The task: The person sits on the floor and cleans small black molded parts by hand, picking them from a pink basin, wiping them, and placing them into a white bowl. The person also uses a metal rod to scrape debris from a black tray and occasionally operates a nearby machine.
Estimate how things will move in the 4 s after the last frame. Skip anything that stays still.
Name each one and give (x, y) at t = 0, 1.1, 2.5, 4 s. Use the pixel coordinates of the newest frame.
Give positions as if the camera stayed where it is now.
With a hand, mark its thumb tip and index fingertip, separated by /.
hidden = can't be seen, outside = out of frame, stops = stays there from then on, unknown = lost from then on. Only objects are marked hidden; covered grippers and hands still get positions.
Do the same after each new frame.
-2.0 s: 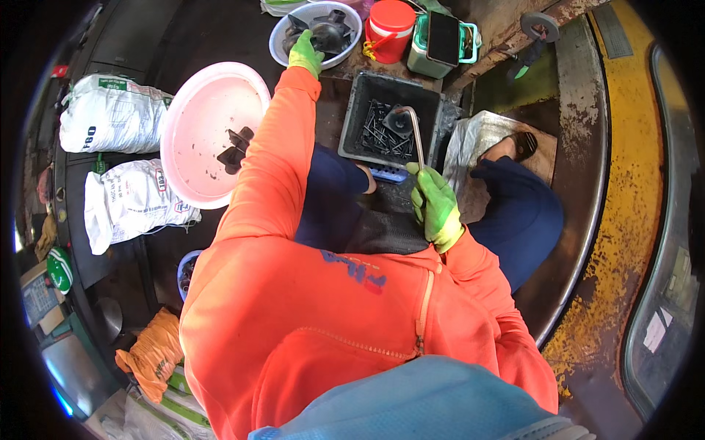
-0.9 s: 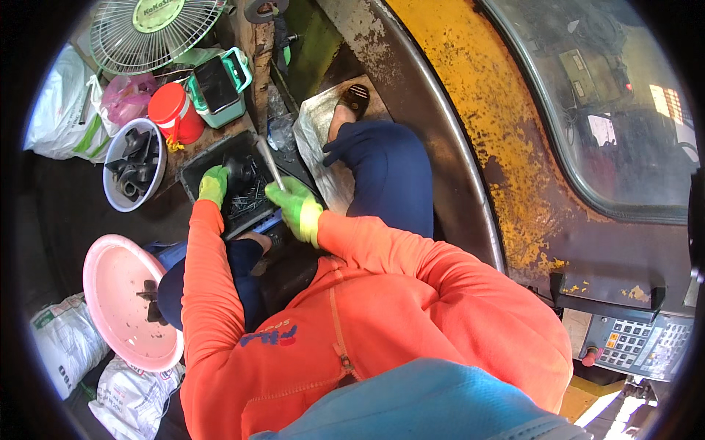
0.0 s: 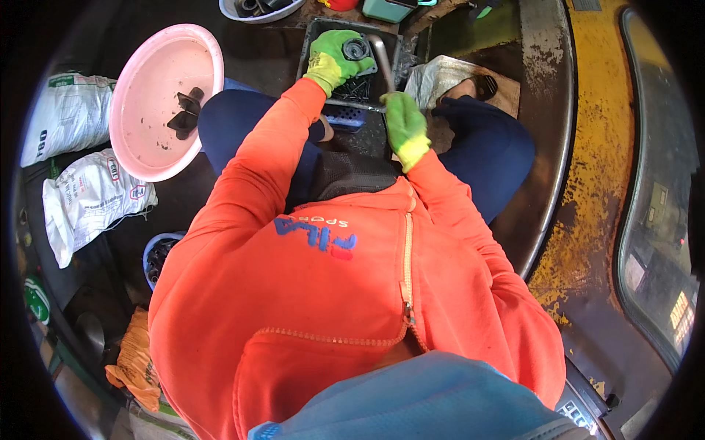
bent metal rod: (384, 64) (394, 52) (378, 65) (370, 70)
left hand: (368, 63)/(358, 41) (366, 61)/(355, 45) (371, 56)/(371, 39) (357, 43)/(365, 29)
right hand: (387, 96)/(382, 96) (398, 90)/(395, 87) (395, 102)/(392, 90) (383, 104)/(375, 97)

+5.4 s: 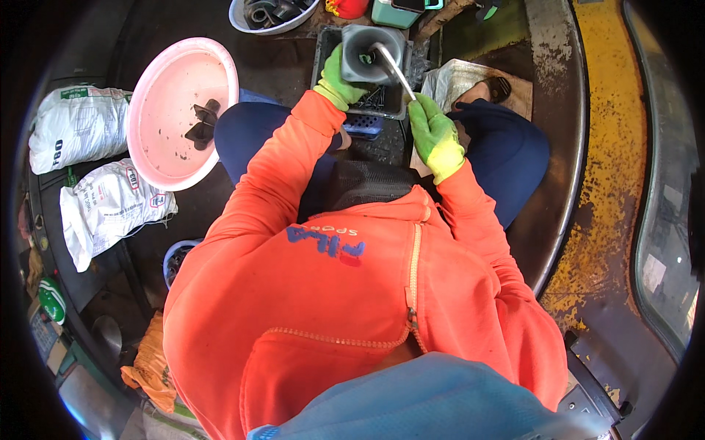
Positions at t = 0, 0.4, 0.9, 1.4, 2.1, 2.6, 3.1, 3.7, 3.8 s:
bent metal rod: (395, 69) (381, 79) (392, 69) (438, 69) (389, 72) (397, 76) (506, 19) outside outside
black molded horn part: (371, 54) (366, 64) (358, 60) (356, 56) outside hidden hidden hidden hidden
left hand: (382, 54)/(381, 38) (389, 61)/(386, 46) (380, 60)/(377, 43) (371, 53)/(371, 37) (286, 0)/outside (259, 20)/(251, 25) (287, 40)/(270, 36) (260, 50)/(245, 42) (263, 56)/(251, 46)
right hand: (412, 107)/(408, 99) (402, 110)/(394, 103) (411, 118)/(404, 108) (412, 126)/(399, 117) (400, 113)/(387, 111) (405, 108)/(391, 111) (484, 60)/(471, 64) (469, 12)/(472, 10) (466, 13)/(470, 11)

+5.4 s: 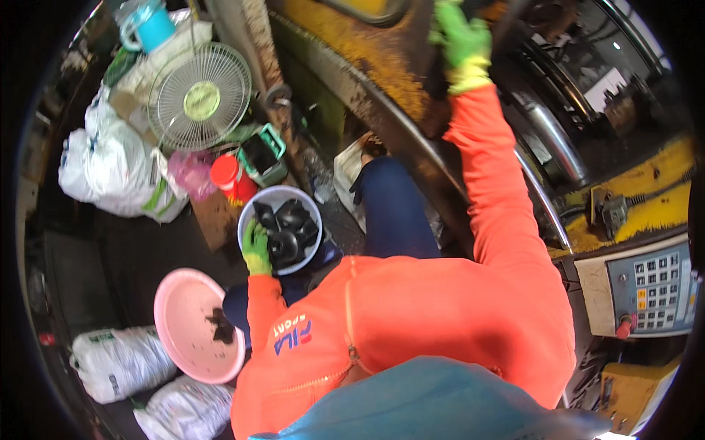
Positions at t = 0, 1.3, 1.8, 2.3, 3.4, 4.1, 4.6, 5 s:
black molded horn part: hidden (585, 36) (372, 74) (196, 335) (216, 353) stops
yellow sliding machine door with window: (374, 33) outside outside outside outside outside outside outside
left hand: (264, 233)/(255, 219) (274, 189)/(279, 183) (319, 124)/(341, 115) (206, 335)/(198, 334) (259, 255)/(265, 249) (247, 256)/(253, 247) (300, 244)/(314, 236) (299, 244)/(311, 236)
right hand: (444, 4)/(449, 9) (585, 42)/(586, 46) (416, 86)/(393, 72) outside outside (422, 62)/(460, 53) (506, 43)/(539, 42) (560, 99)/(594, 100)

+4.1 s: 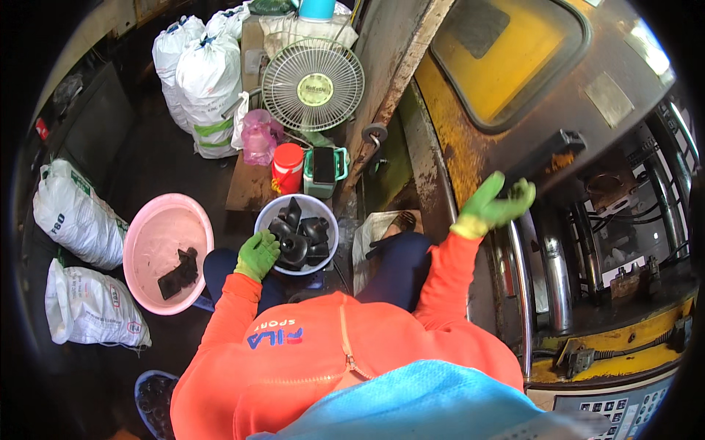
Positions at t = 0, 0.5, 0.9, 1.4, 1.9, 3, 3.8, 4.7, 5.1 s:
yellow sliding machine door with window: (529, 82) (563, 130) (582, 159) (523, 216) stops
left hand: (257, 233)/(268, 230) (305, 257)/(319, 259) (304, 256)/(317, 258) (298, 259)/(312, 260) (296, 259)/(308, 261) (296, 259)/(307, 261) (295, 259)/(307, 261) (278, 238)/(293, 237) (271, 242)/(286, 242)
right hand: (497, 178)/(525, 186) (562, 192)/(585, 201) (579, 251)/(604, 259) (576, 259)/(601, 260) (574, 261)/(599, 259) (575, 264)/(595, 260) (574, 263)/(594, 258) (428, 195)/(428, 184) (375, 157)/(381, 146)

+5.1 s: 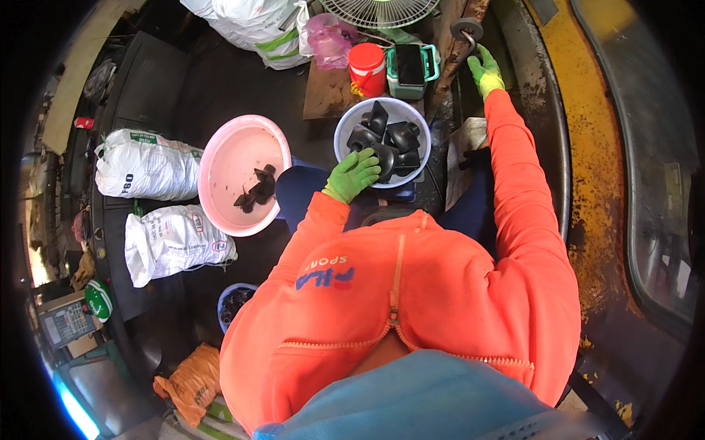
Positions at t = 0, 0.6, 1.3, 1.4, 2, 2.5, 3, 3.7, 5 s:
black molded horn part: (379, 162) (378, 161) (411, 147) (414, 154) (426, 164) (420, 175) (436, 155) (423, 177) (422, 191)
left hand: (352, 153)/(370, 151) (380, 156)/(376, 137) (422, 160)/(406, 122) (435, 168)/(419, 129) (441, 171)/(432, 140) (430, 188)/(438, 159) (429, 177)/(438, 126) (433, 190)/(436, 159) (428, 217)/(443, 183)
right hand: (470, 57)/(476, 45) (450, 133)/(443, 131) (410, 169)/(413, 133) (403, 163)/(408, 132) (408, 171)/(411, 148) (418, 197)/(406, 170) (414, 166)/(414, 140) (409, 200)/(400, 166) (410, 228)/(399, 189)

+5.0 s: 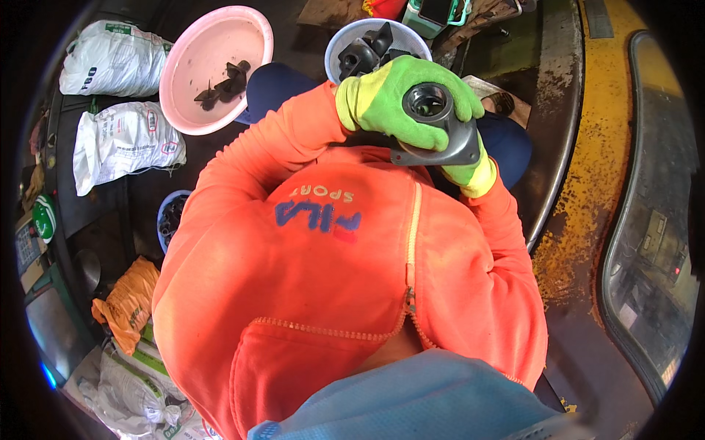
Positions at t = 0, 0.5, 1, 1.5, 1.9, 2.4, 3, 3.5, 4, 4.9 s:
black molded horn part: (434, 117) (450, 81) (446, 105) (421, 128) (448, 91) (433, 124) (371, 9) (454, 67) (394, 65) (402, 50)
small trimming knife: hidden hidden hidden hidden hidden hidden (454, 109) (451, 92) (448, 76) (426, 76)
left hand: (435, 146)/(462, 117) (461, 113)/(475, 67) (454, 130)/(472, 94) (397, 159)/(451, 139) (459, 114)/(461, 68) (435, 152)/(465, 120) (370, 5)/outside (416, 44)/(428, 24) (379, 30)/(420, 38) (387, 45)/(416, 10)
right hand: (401, 154)/(404, 108) (427, 90)/(440, 57) (414, 120)/(424, 76) (410, 145)/(407, 90) (447, 103)/(447, 61) (396, 160)/(398, 104) (473, 84)/(438, 84) (485, 70)/(468, 52) (459, 85)/(453, 62) (427, 91)/(424, 73)

